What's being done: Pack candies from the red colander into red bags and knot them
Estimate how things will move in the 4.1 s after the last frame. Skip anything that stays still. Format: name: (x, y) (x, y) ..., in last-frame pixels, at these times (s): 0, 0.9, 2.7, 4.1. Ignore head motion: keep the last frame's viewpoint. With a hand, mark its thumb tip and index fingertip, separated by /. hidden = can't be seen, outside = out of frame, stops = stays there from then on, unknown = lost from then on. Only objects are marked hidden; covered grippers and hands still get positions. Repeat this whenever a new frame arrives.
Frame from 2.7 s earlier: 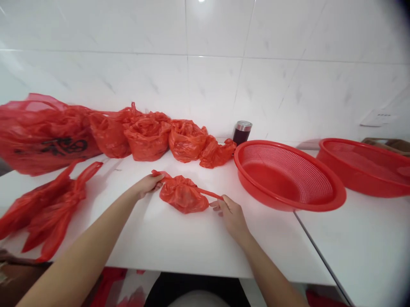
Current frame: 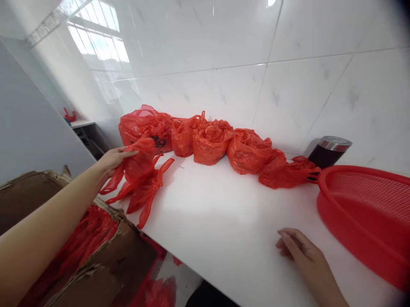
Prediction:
red plastic bag of candies: hidden (272, 228) (137, 179) (125, 182)
right hand: (279, 232)/(276, 235) (282, 215)/(272, 209) (264, 223)/(260, 222) (258, 225)/(256, 224)

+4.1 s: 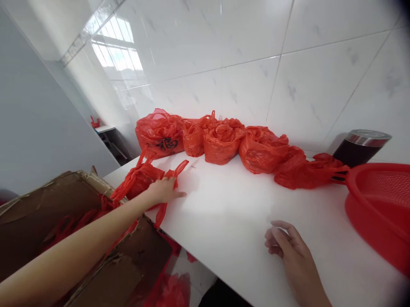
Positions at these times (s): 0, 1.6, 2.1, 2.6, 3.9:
knotted red plastic bag: (161, 189) (126, 185) hidden hidden hidden
left hand: (182, 192)/(174, 178) (136, 168)/(134, 168) unknown
right hand: (274, 227)/(272, 226) (266, 228)/(265, 230) (266, 228)/(265, 230) (367, 249)/(361, 233) (384, 226)/(372, 208)

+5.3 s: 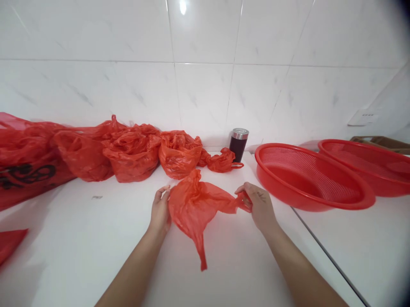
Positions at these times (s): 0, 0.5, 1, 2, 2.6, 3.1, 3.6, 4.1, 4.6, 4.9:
thin red plastic bag: (197, 207) (210, 199) (217, 213) (208, 206) (217, 208) (218, 205) (204, 210) (211, 222) stops
red plastic colander: (368, 167) (368, 167) (368, 167) (368, 167) (368, 167) (368, 167) (368, 167) (381, 162) (398, 146) (351, 131)
right hand: (244, 183)/(238, 195) (249, 185)/(247, 197) (209, 229)/(206, 230) (220, 203)/(215, 201) (227, 231)/(218, 201) (226, 205)/(221, 199) (225, 235)/(218, 200) (366, 173)/(374, 165) (374, 162)/(391, 163) (367, 163)/(372, 160)

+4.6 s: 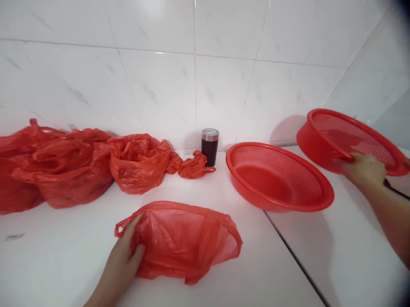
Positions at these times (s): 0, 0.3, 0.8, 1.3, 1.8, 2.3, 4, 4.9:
thin red plastic bag: (183, 241) (182, 242) (154, 274) (187, 294) (192, 267) (191, 260) (175, 250) (170, 251)
red plastic colander: (349, 142) (311, 132) (184, 224) (273, 202) (274, 191) (274, 191) (274, 191) (274, 195)
handful of wrapped candies: hidden (309, 141) (192, 238) (264, 215) (251, 206) (235, 195) (174, 251) (174, 251)
red wrapped candy packet: hidden hidden (219, 283) hidden hidden hidden hidden (141, 257)
left hand: (139, 239)/(140, 213) (139, 242)/(140, 214) (124, 251)/(139, 223) (135, 272)/(154, 233) (139, 277)/(150, 226) (145, 274)/(152, 224) (133, 255)/(130, 230) (124, 251)/(126, 246)
right hand: (332, 159)/(344, 158) (327, 166)/(331, 161) (269, 285)/(249, 287) (244, 224)/(242, 208) (264, 211)/(253, 202) (229, 199)/(231, 187) (263, 203)/(262, 200) (250, 236)/(245, 211)

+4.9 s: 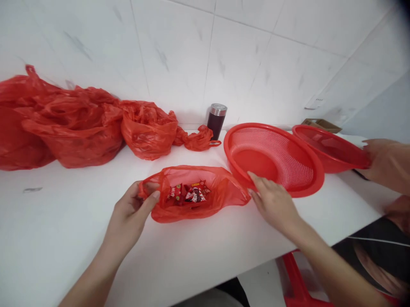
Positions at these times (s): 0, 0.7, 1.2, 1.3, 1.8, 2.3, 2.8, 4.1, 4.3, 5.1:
thin red plastic bag: (194, 193) (195, 192) (193, 195) (193, 195) (189, 195) (188, 192) (195, 209) (173, 240) (172, 240) (184, 245)
small red and gold candy: hidden hidden (243, 162) (245, 156) (201, 178) (180, 193) hidden hidden hidden hidden
left hand: (159, 190)/(157, 189) (159, 187)/(158, 178) (165, 195)/(163, 178) (165, 194)/(163, 177) (163, 192)/(161, 172) (156, 191)/(157, 192) (113, 108)/(130, 113) (177, 131)/(152, 160) (174, 131)/(157, 165) (176, 175)/(190, 162)
right hand: (253, 187)/(249, 171) (247, 163)/(241, 155) (246, 166)/(242, 166) (250, 161)/(243, 161) (209, 179)/(199, 177) (239, 207)/(227, 193) (246, 135)/(246, 136) (183, 146)/(168, 130) (186, 148)/(182, 146) (183, 175)/(174, 181)

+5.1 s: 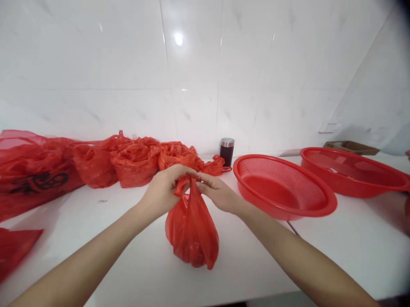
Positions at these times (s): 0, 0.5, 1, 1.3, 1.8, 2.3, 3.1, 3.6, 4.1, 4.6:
thin red plastic bag: (192, 229) (194, 216) (196, 222) (203, 227) (198, 220) (199, 221) (205, 220) (144, 220) (6, 260) outside
left hand: (190, 184)/(199, 177) (163, 193)/(164, 205) (185, 190)/(186, 194) (193, 195)/(189, 195) (187, 192)/(183, 191) (188, 179)/(187, 177) (205, 205)/(203, 206) (150, 204)/(142, 208) (17, 234)/outside (110, 224)/(112, 218)
right hand: (193, 183)/(189, 189) (228, 196)/(230, 208) (215, 218)/(220, 218) (224, 226)/(228, 226) (224, 238)/(233, 242) (229, 233)/(238, 243) (225, 222)/(224, 219) (226, 232)/(228, 232) (223, 237)/(226, 235) (222, 237)/(224, 236)

